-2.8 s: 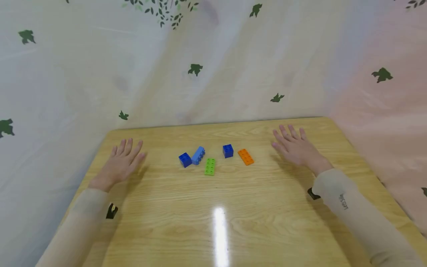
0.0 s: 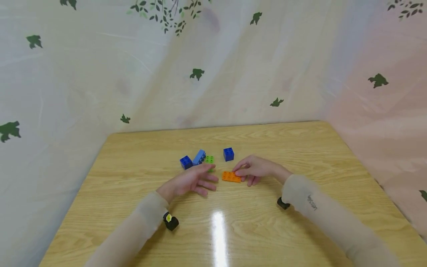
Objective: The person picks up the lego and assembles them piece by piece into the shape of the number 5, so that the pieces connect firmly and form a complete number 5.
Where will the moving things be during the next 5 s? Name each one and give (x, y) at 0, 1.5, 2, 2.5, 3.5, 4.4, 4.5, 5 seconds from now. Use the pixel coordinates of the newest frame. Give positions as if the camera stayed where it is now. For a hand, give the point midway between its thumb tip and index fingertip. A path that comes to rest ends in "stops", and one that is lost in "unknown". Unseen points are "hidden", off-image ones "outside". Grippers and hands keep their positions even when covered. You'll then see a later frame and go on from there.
dark blue square lego brick: (229, 154) (229, 154) (229, 154) (229, 154) (228, 154) (228, 157) (229, 158) (229, 165)
left hand: (213, 166) (218, 176) stops
right hand: (235, 173) (229, 175) (229, 175) (236, 153) (230, 152) (229, 156) (230, 156) (231, 164)

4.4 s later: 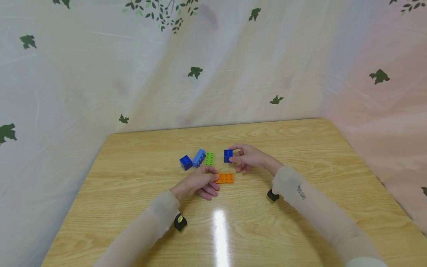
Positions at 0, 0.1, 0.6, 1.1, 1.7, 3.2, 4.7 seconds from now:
dark blue square lego brick: (228, 156) (229, 157) (230, 164) (230, 172) stops
right hand: (229, 155) (230, 155) (231, 163) (231, 171) stops

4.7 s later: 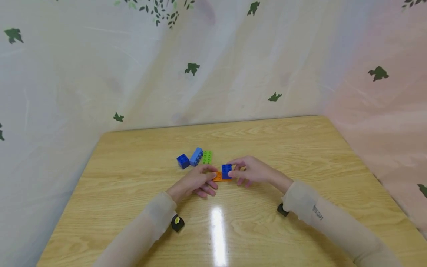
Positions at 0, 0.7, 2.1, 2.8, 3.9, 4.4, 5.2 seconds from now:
left hand: (217, 173) (217, 173) (200, 154) (190, 157) (198, 162) stops

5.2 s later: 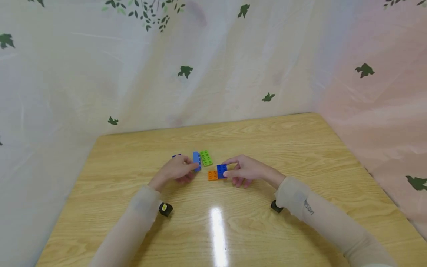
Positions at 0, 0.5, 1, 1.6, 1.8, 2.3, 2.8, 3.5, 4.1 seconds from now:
light blue long lego brick: (197, 161) (198, 161) (200, 164) (213, 168) (215, 169) stops
left hand: (197, 167) (199, 160) (198, 162) (208, 163) (211, 164) (216, 166) stops

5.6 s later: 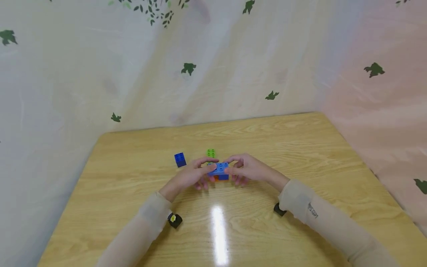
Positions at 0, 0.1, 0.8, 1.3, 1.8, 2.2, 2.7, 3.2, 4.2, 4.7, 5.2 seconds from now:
dark blue square lego brick: (180, 159) (180, 159) (180, 159) (180, 159) (180, 159) (180, 159) (180, 159) (180, 159) (185, 159) (199, 158) (208, 164)
left hand: (218, 164) (218, 164) (218, 165) (215, 166) (192, 154) (182, 154) (181, 156) (182, 157) (187, 159) (201, 158) (211, 165)

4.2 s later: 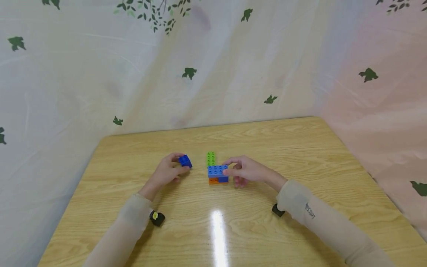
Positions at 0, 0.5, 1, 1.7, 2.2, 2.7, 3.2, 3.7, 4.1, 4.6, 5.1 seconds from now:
dark blue square lego brick: (185, 162) (200, 160) (209, 166) (211, 165) stops
left hand: (188, 161) (202, 160) (211, 167) (214, 167) (215, 168) (215, 167) (216, 167) (217, 168) (217, 168) (217, 169) (213, 174)

